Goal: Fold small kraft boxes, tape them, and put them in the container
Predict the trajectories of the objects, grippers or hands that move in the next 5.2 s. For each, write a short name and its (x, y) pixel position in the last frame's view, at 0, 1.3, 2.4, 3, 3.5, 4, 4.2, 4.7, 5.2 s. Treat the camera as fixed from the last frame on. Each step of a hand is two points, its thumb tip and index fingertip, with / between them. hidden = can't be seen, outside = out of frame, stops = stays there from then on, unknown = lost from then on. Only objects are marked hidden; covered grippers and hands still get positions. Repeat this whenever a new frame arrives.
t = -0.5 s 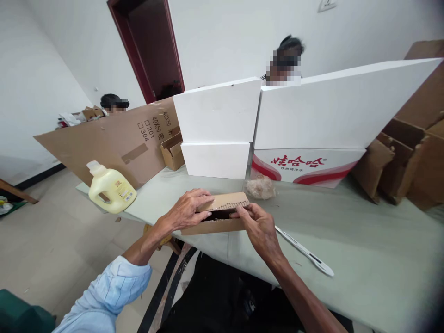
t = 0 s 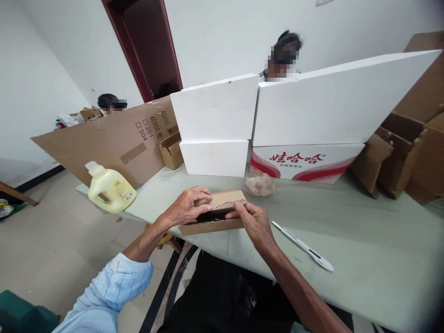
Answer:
small kraft box: (215, 213) (213, 212) (212, 211) (211, 212) (210, 210) (205, 205) (203, 202) stops
left hand: (211, 206)/(216, 204) (202, 215)/(208, 210) (198, 204)/(199, 210) (198, 204)/(198, 210) (198, 203)/(197, 208) (198, 192)/(199, 197) (198, 187)/(198, 191) (194, 167)/(192, 174) (191, 181)/(189, 187)
right hand: (234, 199)/(229, 213) (228, 198)/(227, 211) (226, 202)/(223, 215) (224, 203)/(222, 215) (224, 200)/(221, 213) (211, 203)/(210, 199) (208, 207)/(207, 208) (214, 198)/(219, 207) (213, 190)/(217, 199)

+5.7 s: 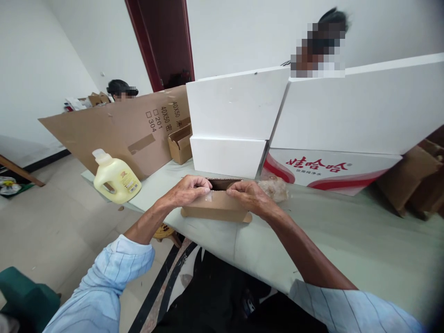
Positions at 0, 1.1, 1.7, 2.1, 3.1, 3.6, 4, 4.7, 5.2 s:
small kraft box: (216, 202) (220, 202) (221, 202) (213, 209) (226, 224) (228, 222) (229, 223) (229, 224) (256, 228)
left hand: (211, 191)/(206, 195) (212, 191)/(215, 195) (211, 190)/(211, 197) (210, 176)/(209, 179) (274, 190)/(272, 188) (272, 190)/(270, 186) (273, 191)/(276, 182) (273, 192)/(278, 184) (274, 200)/(280, 184)
right hand: (226, 191)/(230, 200) (229, 191)/(230, 200) (231, 191)/(232, 200) (230, 211)/(231, 221) (230, 243)/(232, 247) (231, 243)/(233, 246) (230, 242)/(234, 246) (230, 243)/(233, 246) (281, 223)/(276, 232)

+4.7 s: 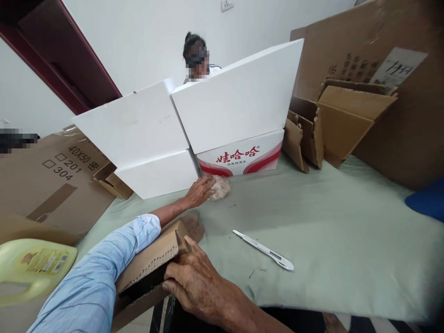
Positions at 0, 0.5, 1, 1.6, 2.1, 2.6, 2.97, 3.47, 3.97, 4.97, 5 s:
small kraft box: (153, 268) (182, 269) stops
crumpled wad of clear tape: (219, 188) (219, 189) (220, 192) (222, 190) (221, 190) (217, 193) (219, 195) (223, 191) stops
left hand: (214, 191)/(217, 182) (217, 200)/(218, 181) (219, 203)/(214, 174) (219, 179)/(218, 182) (216, 173)/(212, 186) (219, 174)/(218, 184) (217, 172)/(221, 180) (219, 177)/(220, 185) (222, 182)/(218, 190) (226, 185)/(227, 185) (226, 184)/(228, 184)
right hand: (164, 289)/(168, 291) (201, 240)/(203, 250) (224, 190)/(229, 184) (224, 189)/(226, 184) (222, 191)/(224, 187) (219, 194)/(222, 190) (221, 192)/(225, 189) (226, 190)/(227, 186) unknown

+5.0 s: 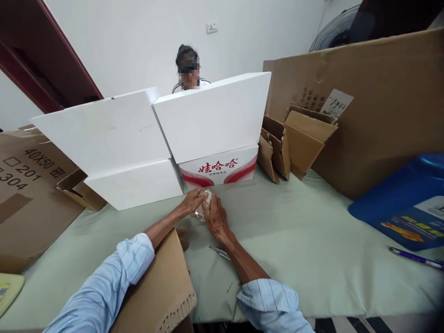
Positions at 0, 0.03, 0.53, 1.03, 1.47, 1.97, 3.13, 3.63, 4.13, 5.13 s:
small kraft box: (160, 287) (160, 287) (160, 287) (142, 313) (139, 315) (135, 293) (131, 288) (146, 264) (149, 256) (126, 295)
crumpled wad of clear tape: (204, 204) (204, 205) (186, 201) (186, 201) (186, 201) hidden hidden hidden hidden hidden
left hand: (207, 194)/(208, 194) (207, 194)/(209, 194) (198, 181)/(201, 168) (187, 174)/(191, 162) (153, 176)/(163, 157) outside/(63, 302) outside/(69, 293) (98, 306)/(99, 270) (100, 301)/(95, 259) (10, 322)/(45, 274)
right hand: (205, 203)/(207, 195) (205, 203)/(207, 195) (201, 202)/(210, 188) (182, 295)/(155, 268) (166, 301)/(150, 283) (147, 261)/(168, 256) (163, 314)/(172, 274) (162, 285)/(172, 247) (160, 284)/(169, 223) outside

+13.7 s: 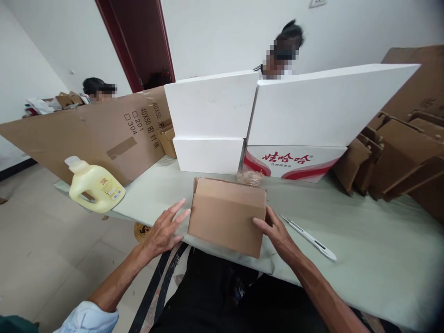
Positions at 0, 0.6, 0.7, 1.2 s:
small kraft box: (228, 216) (226, 226) (226, 220) (218, 209)
left hand: (182, 232)/(189, 209) (187, 245)/(189, 197) (188, 244)/(186, 192) (191, 230)/(180, 186)
right hand: (252, 216)/(254, 200) (261, 213)/(246, 230) (258, 216)/(246, 232) (249, 210)/(248, 227)

